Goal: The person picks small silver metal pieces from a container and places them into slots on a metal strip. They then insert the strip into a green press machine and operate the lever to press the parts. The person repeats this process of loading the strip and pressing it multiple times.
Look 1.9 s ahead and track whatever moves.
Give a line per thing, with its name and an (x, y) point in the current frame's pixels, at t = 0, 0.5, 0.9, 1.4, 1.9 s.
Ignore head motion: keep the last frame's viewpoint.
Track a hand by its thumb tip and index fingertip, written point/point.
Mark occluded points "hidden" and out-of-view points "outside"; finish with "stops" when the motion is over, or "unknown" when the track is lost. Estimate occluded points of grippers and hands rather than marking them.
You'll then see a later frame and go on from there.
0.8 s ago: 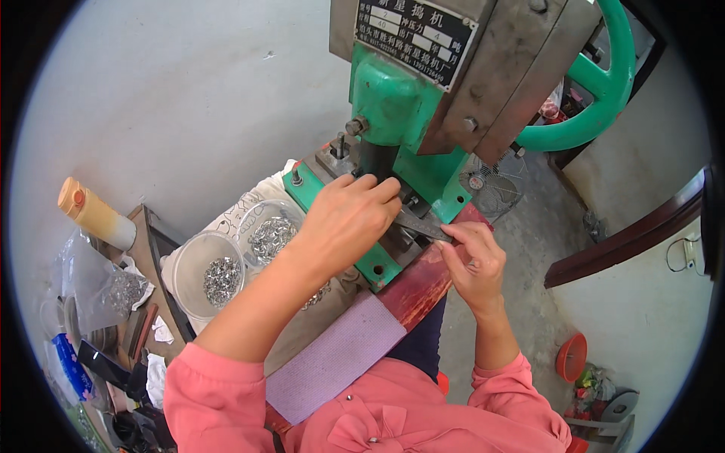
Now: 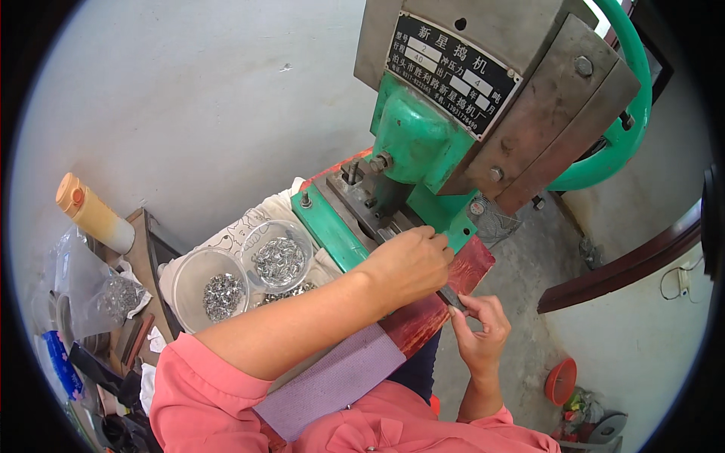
long dark metal strip: (442, 289) (408, 248) (407, 242) (407, 244) (407, 252)
left hand: (422, 274)/(417, 269) (400, 288)/(416, 258) (402, 290)/(416, 258) (399, 290)/(417, 261) (404, 292)/(374, 234)
right hand: (452, 309)/(462, 297) (429, 281)/(434, 265) (426, 245)/(422, 231) (422, 238)/(419, 234) (591, 204)/(602, 192)

